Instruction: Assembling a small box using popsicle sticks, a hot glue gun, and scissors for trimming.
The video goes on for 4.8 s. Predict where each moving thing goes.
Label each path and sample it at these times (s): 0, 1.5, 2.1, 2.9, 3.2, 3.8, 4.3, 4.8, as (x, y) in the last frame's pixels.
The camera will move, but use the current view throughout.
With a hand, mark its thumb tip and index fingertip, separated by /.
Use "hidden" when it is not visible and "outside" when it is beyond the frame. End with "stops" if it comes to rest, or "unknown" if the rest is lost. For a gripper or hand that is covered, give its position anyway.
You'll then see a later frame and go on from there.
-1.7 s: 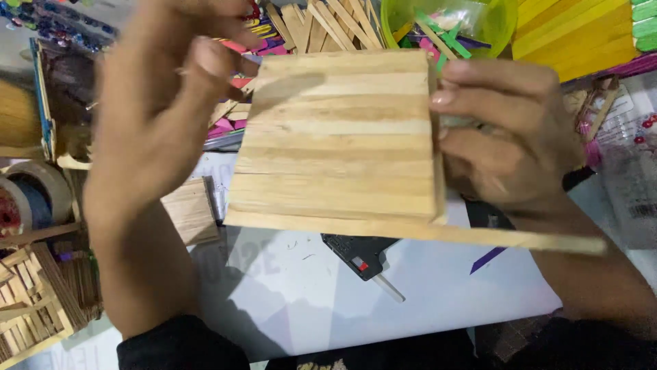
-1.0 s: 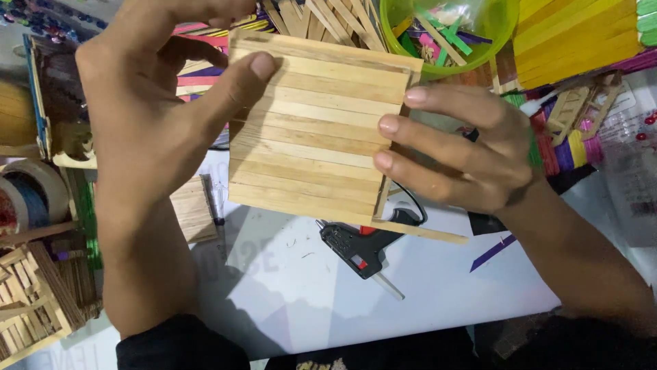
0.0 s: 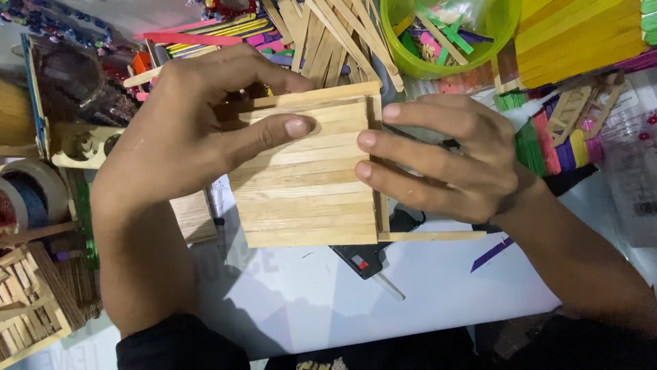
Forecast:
popsicle stick box: (308, 170) (388, 114) (414, 90) (349, 152) (291, 117) (216, 83) (275, 83) (271, 77)
black scissors with orange-lined handles: hidden (457, 165) (457, 165) (457, 165) (457, 165) (457, 165) (456, 150) (481, 178)
left hand: (306, 124)/(307, 92) (161, 16)/(164, 56) (290, 93)/(246, 109) (345, 137)/(341, 96) (260, 71)/(248, 32) (123, 6)/outside (231, 20)/(210, 5) (230, 17)/outside
right hand: (368, 163)/(363, 162) (472, 122)/(492, 41) (495, 98)/(523, 13) (426, 147)/(412, 74) (569, 77)/(549, 37) unknown

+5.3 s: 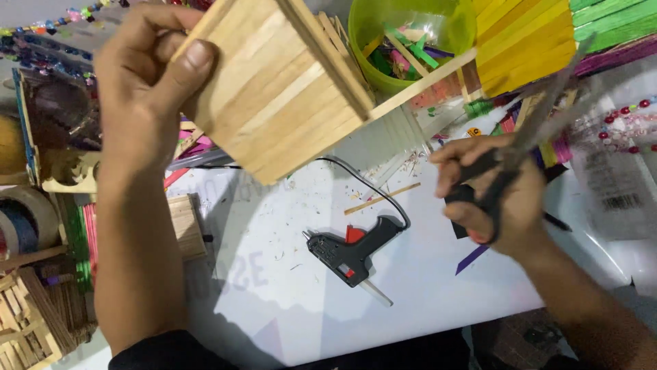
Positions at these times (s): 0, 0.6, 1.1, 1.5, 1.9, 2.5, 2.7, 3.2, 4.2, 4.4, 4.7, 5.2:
popsicle stick box: (275, 87) (343, 89) (344, 97) (316, 145) (306, 175) (309, 194) (291, 199) (288, 207) (256, 218) (264, 228) (269, 232) (275, 231)
black scissors with orange-lined handles: (509, 159) (501, 130) (489, 122) (428, 139) (406, 156) (420, 154) (423, 150) (436, 132) (396, 197) (389, 198) (387, 200) (381, 198)
left hand: (207, 46)/(200, 29) (262, 66)/(254, 59) (282, 83)/(252, 27) (321, 126)/(302, 68) (317, 142)/(321, 126) (322, 183)/(327, 140) (302, 194)/(306, 148) (307, 192)/(309, 162) (269, 202)/(279, 181) (278, 207)/(286, 189) (283, 208)/(262, 176) (282, 203)/(262, 171)
right hand: (446, 210)/(472, 162) (401, 152)/(437, 134) (400, 145)/(433, 131) (372, 172)/(398, 152) (363, 192)/(383, 172) (372, 193)/(388, 171) (390, 202)/(397, 157) (404, 201)/(416, 168) (427, 270)/(402, 200) (422, 275)/(387, 202) (431, 279)/(391, 214) (428, 285)/(387, 222)

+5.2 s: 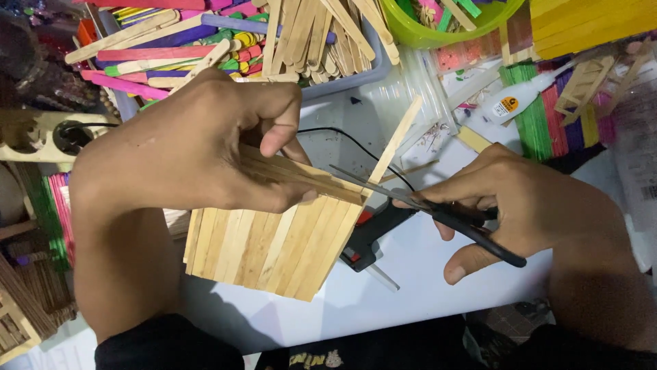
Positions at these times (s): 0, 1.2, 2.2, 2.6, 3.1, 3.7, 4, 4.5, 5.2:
right hand: (450, 286)/(406, 211) (447, 285)/(403, 215) (450, 290)/(400, 211) (446, 288)/(400, 214) (446, 289)/(408, 220) (444, 290)/(437, 238) (446, 290)/(407, 223) (445, 290)/(413, 227) (447, 291)/(398, 209)

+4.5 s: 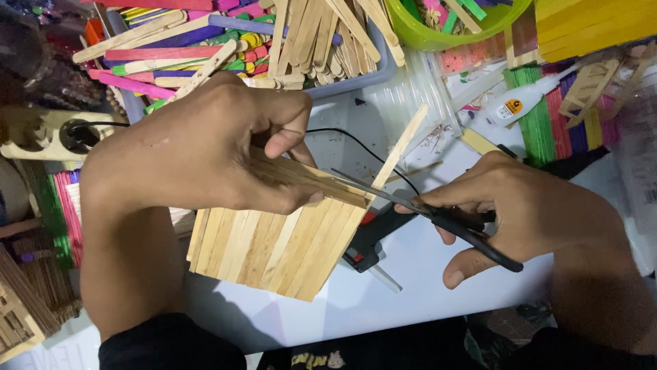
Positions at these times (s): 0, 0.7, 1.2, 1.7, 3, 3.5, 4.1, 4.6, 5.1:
right hand: (449, 290)/(417, 228) (451, 292)/(402, 210) (447, 292)/(403, 216) (447, 287)/(403, 210) (445, 292)/(399, 210) (452, 296)/(403, 218) (452, 296)/(403, 221) stops

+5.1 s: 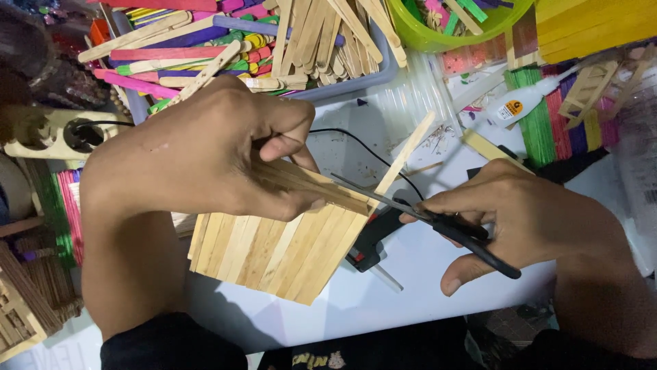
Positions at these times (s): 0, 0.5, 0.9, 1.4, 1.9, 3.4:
popsicle stick box: (278, 233) (278, 234) (275, 230) (283, 209) (338, 176) (399, 183)
black scissors with orange-lined handles: (426, 217) (427, 218) (475, 202) (472, 157) (523, 157) hidden
left hand: (295, 198)/(254, 154) (289, 198)/(254, 152) (290, 199)/(248, 158) (294, 208)/(283, 154) (347, 210)/(353, 132) (346, 144)/(354, 128)
right hand: (444, 296)/(405, 223) (444, 292)/(405, 221) (476, 287)/(440, 211) (500, 205)/(492, 131) (400, 236)/(417, 150) (421, 155)/(440, 142)

